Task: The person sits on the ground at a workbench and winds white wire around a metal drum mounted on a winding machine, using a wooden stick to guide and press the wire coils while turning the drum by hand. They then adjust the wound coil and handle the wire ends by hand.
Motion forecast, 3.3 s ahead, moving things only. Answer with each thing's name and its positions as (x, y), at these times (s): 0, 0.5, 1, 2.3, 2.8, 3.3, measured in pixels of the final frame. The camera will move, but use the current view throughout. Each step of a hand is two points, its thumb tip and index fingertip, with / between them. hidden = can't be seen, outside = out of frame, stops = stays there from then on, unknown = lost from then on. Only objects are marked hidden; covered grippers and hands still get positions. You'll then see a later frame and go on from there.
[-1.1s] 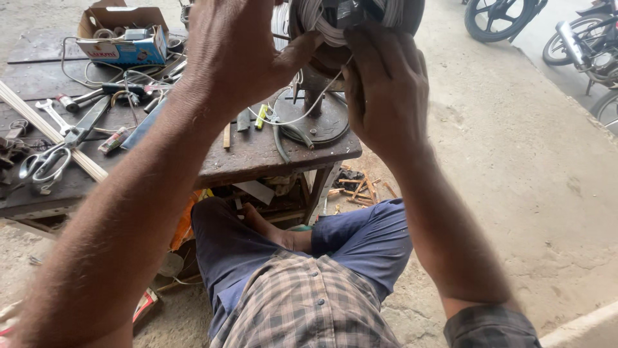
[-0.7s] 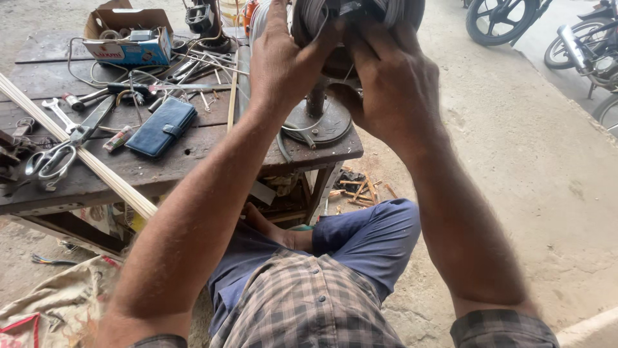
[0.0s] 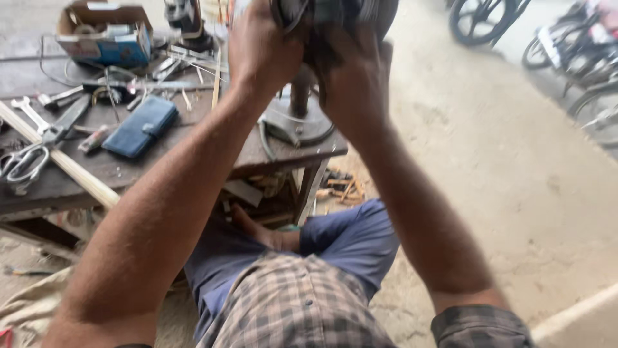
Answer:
metal drum wound with white wire: (333, 17) (351, 25) (341, 34) hidden hidden hidden
pliers with dark green handles: (275, 134) (275, 134) (275, 134) (280, 144) (310, 157) (418, 124)
left hand: (311, 22)/(285, 9) (327, 71)/(307, 1) (335, 75)/(306, 20) unknown
right hand: (316, 67)/(311, 44) (376, 53)/(369, 38) (345, 48)/(344, 24) (277, 155)/(290, 151) (304, 170)/(311, 178) (386, 144)/(395, 144)

